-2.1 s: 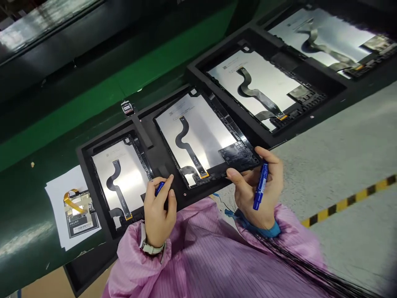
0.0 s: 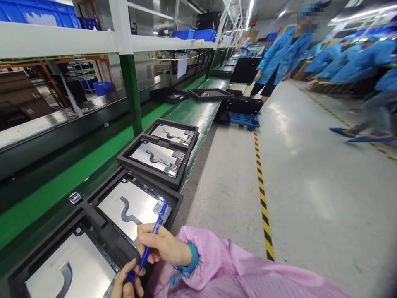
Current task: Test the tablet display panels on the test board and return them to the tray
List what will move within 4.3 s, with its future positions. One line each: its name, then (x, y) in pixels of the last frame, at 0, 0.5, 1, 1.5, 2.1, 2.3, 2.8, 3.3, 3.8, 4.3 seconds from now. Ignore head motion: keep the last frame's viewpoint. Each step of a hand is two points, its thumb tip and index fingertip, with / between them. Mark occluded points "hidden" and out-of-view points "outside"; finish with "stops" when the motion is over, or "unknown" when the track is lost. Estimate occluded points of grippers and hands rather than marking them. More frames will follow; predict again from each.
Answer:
blue marker pen: (153, 235) (148, 246) (141, 233) (134, 221) (103, 188) hidden hidden hidden hidden hidden
right hand: (138, 232)/(142, 248) (132, 247)/(138, 254) unknown

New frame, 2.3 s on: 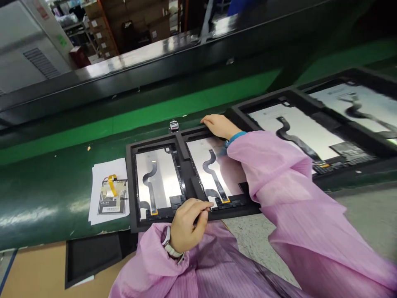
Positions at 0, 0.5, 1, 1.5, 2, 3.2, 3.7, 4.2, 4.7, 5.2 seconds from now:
yellow test board flex cable: (113, 185) (115, 186) (114, 167) (115, 164) (124, 169) (137, 185) (139, 185) (141, 185) (141, 185) (134, 183)
left hand: (207, 211)/(216, 206) (104, 193)/(117, 176) (115, 163)/(122, 166) (117, 164)/(125, 168) (124, 171)/(129, 175) (142, 183)/(140, 188) (143, 181)/(140, 188) (143, 178)/(137, 186) (146, 184)/(142, 187) (133, 178)/(134, 180)
right hand: (206, 120)/(200, 122) (186, 140)/(181, 136) (152, 179)/(150, 166) (148, 167)/(140, 171) (149, 167)/(144, 182) (146, 184)/(148, 187) (147, 183)/(149, 186) (147, 183)/(150, 186) (147, 184)/(149, 186) (143, 184)/(145, 182)

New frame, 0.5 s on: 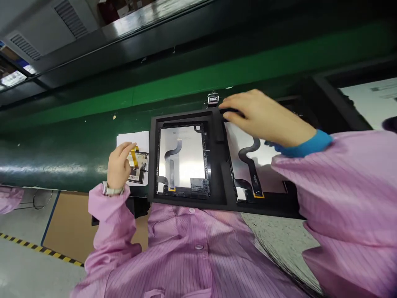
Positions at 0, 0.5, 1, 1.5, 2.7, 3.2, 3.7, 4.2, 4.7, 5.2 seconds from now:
yellow test board flex cable: (134, 156) (135, 137) (137, 134) (144, 140) (155, 158) (157, 159) (159, 159) (160, 159) (152, 156) (145, 153)
left hand: (124, 160)/(137, 147) (136, 133)/(142, 138) (138, 134)/(145, 140) (145, 142)/(149, 147) (161, 157)/(158, 162) (163, 156)/(158, 162) (163, 152)/(156, 159) (165, 159)/(160, 161) (153, 151)/(153, 153) (149, 184)/(147, 171)
right hand: (223, 115)/(216, 110) (173, 155)/(172, 141) (171, 142)/(161, 144) (172, 142)/(164, 156) (166, 158)/(167, 162) (167, 158)/(167, 161) (167, 158)/(169, 161) (167, 159)/(168, 161) (163, 158)/(165, 156) (186, 162)/(181, 155)

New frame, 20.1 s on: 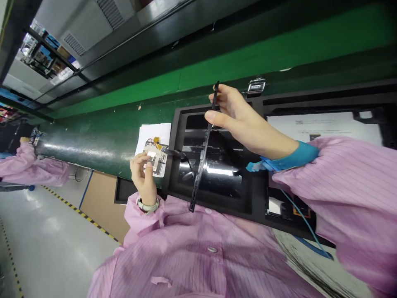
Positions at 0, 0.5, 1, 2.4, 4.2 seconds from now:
left hand: (152, 163)/(156, 154) (158, 174)/(163, 163) (160, 172)/(162, 162) (167, 148)/(168, 153) (182, 153)/(183, 149)

